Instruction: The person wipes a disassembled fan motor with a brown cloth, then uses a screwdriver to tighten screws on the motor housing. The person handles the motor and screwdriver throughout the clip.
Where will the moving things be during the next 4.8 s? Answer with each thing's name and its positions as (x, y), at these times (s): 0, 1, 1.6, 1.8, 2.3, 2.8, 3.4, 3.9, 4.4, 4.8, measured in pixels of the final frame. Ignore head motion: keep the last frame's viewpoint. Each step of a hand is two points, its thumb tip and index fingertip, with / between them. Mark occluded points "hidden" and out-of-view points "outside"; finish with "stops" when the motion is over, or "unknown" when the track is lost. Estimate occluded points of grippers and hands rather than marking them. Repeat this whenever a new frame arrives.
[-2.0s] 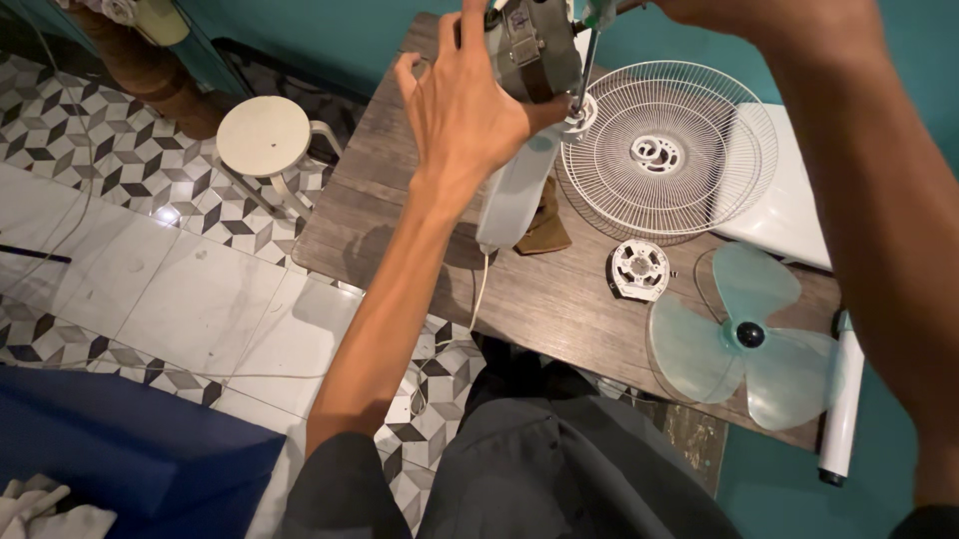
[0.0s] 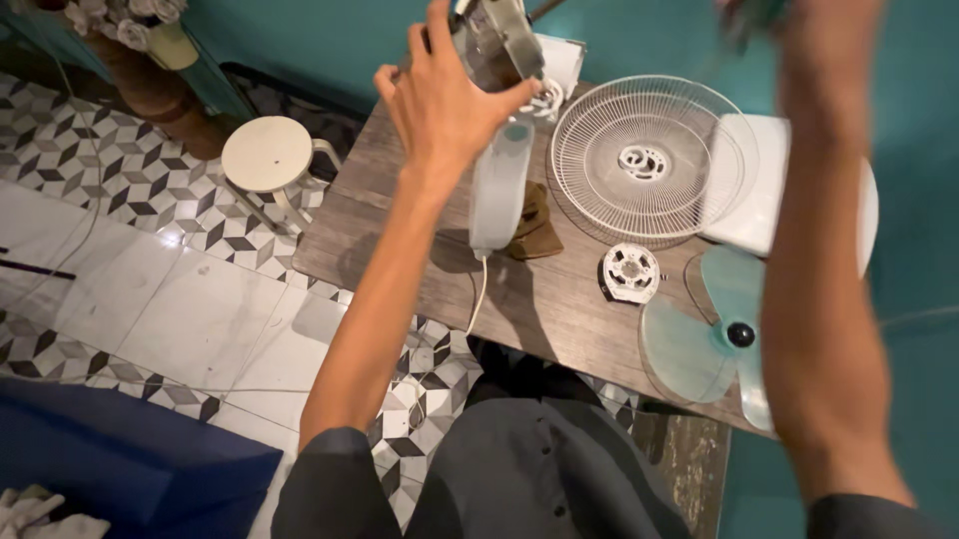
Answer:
fan motor with white neck housing: (506, 67) (515, 95) (530, 91) (555, 86) (573, 91) (547, 93) (540, 95) (550, 92) (545, 92) (522, 94)
green-handled screwdriver: hidden (578, 129) (592, 128) (611, 131) (614, 137) (603, 134) (598, 134) (599, 130) (574, 154) (577, 136)
left hand: (531, 88)/outside (460, 158)/(430, 93) (457, 156)/(437, 112) (470, 150)/(451, 105) (481, 115)/(477, 102) (457, 115)/(452, 109) (455, 118)/(442, 104) (466, 122)/(450, 108) (462, 147)/(455, 118) (439, 74)/(521, 27)

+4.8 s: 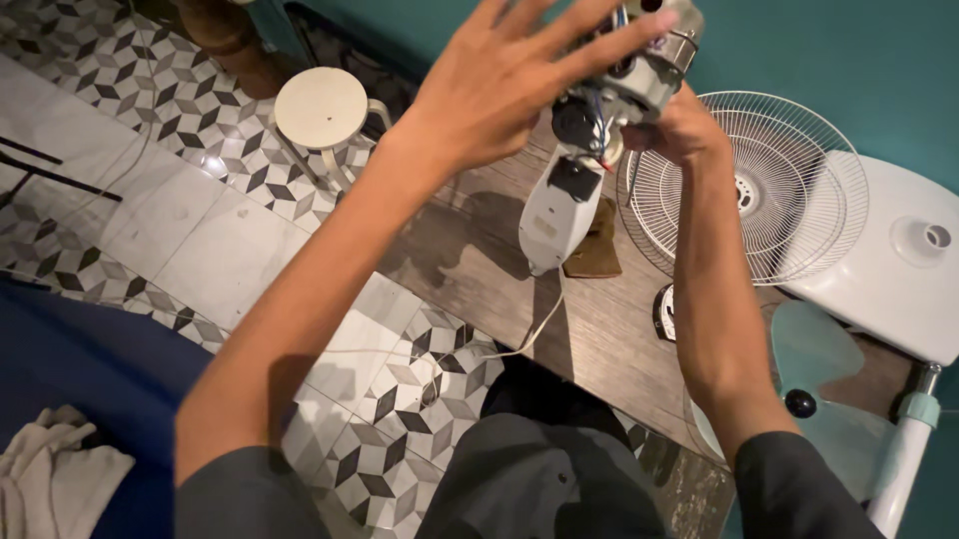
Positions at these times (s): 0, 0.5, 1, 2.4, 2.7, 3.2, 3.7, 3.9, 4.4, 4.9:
fan motor with white neck housing: (611, 93) (625, 131) (629, 117) (629, 117) (623, 114) (619, 118) (635, 122) (630, 123) (643, 118) (647, 126)
green-handled screwdriver: (659, 142) (667, 116) (664, 217) (661, 201) (656, 196) (671, 201) (682, 196) (676, 200) (688, 186) (690, 180)
left hand: (525, 63)/(642, 28) (599, 93)/(692, 73) (623, 124)/(694, 36) (642, 130)/(683, 48) (635, 127)/(672, 46) (623, 128)/(672, 49) (642, 140)/(692, 57) (634, 153)/(693, 54) (626, 166)/(699, 39) (629, 158)/(695, 44)
right hand: (623, 101)/(619, 74) (644, 106)/(642, 87) (609, 188)/(673, 148) (599, 179)/(649, 139) (596, 179)/(645, 138) (635, 171)/(652, 144) (640, 174)/(655, 147) (627, 180)/(652, 146) (640, 171)/(660, 138) (649, 169)/(654, 140)

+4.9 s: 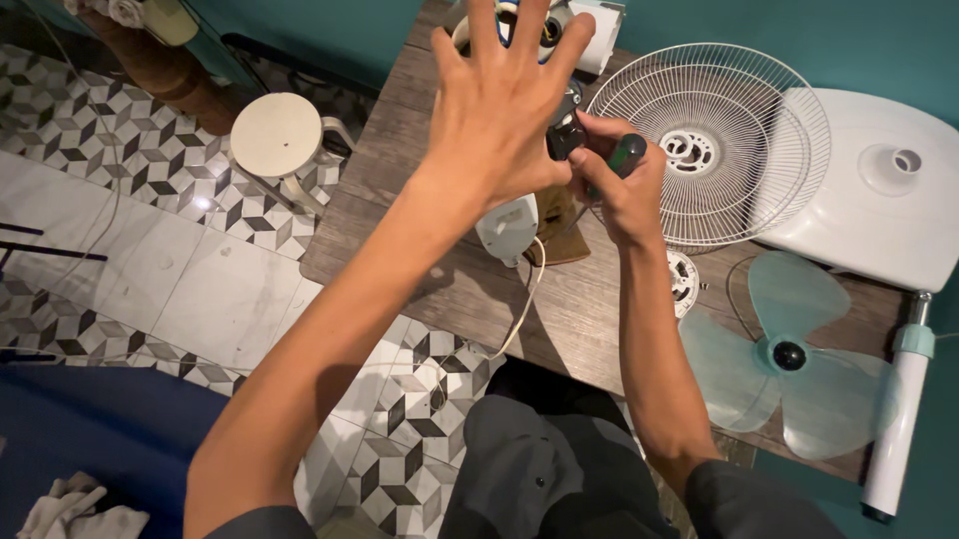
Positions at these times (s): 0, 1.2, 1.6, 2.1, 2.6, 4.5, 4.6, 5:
fan motor with white neck housing: (560, 114) (544, 75) (543, 72) (546, 68) (545, 63) (466, 102) (455, 115) (434, 149)
green-handled screwdriver: (622, 159) (632, 161) (645, 149) (648, 145) (659, 173) (610, 240) (610, 248) (617, 279)
left hand: (546, 151)/(578, 24) (590, 149)/(580, 77) (587, 155)/(582, 80) (593, 151)/(577, 91) (590, 151)/(573, 86) unknown
right hand: (577, 155)/(578, 123) (607, 142)/(598, 129) (604, 125)/(604, 125) (601, 121)/(606, 122) (683, 113)/(658, 121) (581, 274)/(579, 253) (584, 280)/(586, 263) (593, 315)/(593, 296)

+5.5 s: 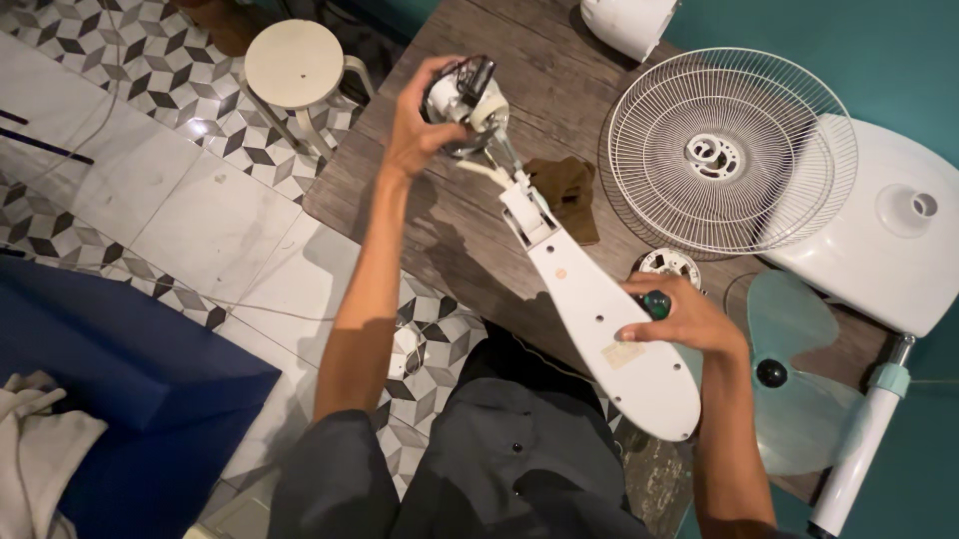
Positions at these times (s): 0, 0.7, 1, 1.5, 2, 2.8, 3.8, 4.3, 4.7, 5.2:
fan motor with white neck housing: (485, 129) (473, 169) (472, 195) (479, 213) (496, 216) (499, 213) (515, 246) (524, 244) (534, 236) (519, 224)
green-handled screwdriver: (653, 304) (646, 309) (656, 294) (647, 294) (735, 271) (634, 219) (584, 251) (583, 256) (596, 237) (565, 212)
left hand: (469, 132)/(463, 64) (455, 181)/(448, 135) (463, 205)/(447, 158) (475, 221)/(455, 173) (487, 224)/(466, 163) (482, 223)/(458, 157) (504, 263)/(491, 189) (507, 250)/(512, 186) (516, 237)/(516, 181) (514, 231)/(493, 181)
right hand: (622, 340)/(610, 305) (630, 346)/(612, 313) (638, 327)/(619, 298) (628, 311)/(618, 294) (828, 272)/(754, 262) (606, 251)/(625, 250) (543, 279)/(575, 278) (546, 279)/(570, 279) (560, 263)/(581, 258) (544, 242)/(557, 231)

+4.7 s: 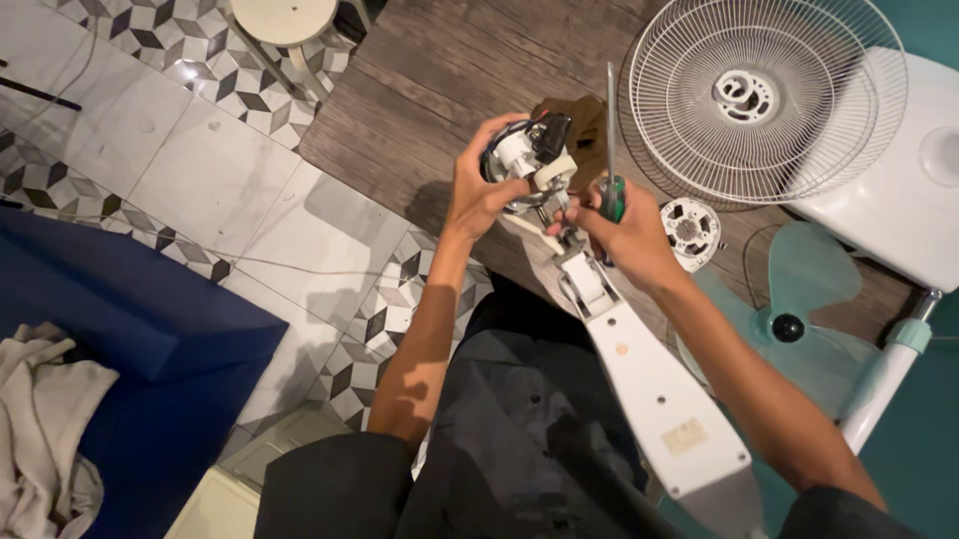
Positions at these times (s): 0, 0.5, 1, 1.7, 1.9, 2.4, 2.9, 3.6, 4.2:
fan motor with white neck housing: (545, 183) (529, 172) (510, 170) (512, 162) (527, 166) (529, 173) (511, 174) (500, 174) (497, 174)
green-handled screwdriver: (613, 183) (578, 158) (549, 156) (551, 159) (557, 166) (556, 177) (560, 155) (531, 169) (525, 169)
left hand: (527, 184)/(526, 122) (523, 180)/(500, 125) (505, 175)/(486, 127) (501, 167)/(489, 111) (519, 146)/(518, 121) (522, 149)/(521, 139) (501, 159)/(508, 148) (495, 161)/(495, 152) (496, 162)/(496, 154)
right hand: (574, 212)/(596, 206) (555, 191)/(569, 179) (533, 185)/(545, 175) (532, 182)/(539, 175) (537, 185)/(546, 180) (538, 191)/(543, 184) (534, 178)/(540, 135) (503, 185)/(519, 157) (501, 186)/(523, 150)

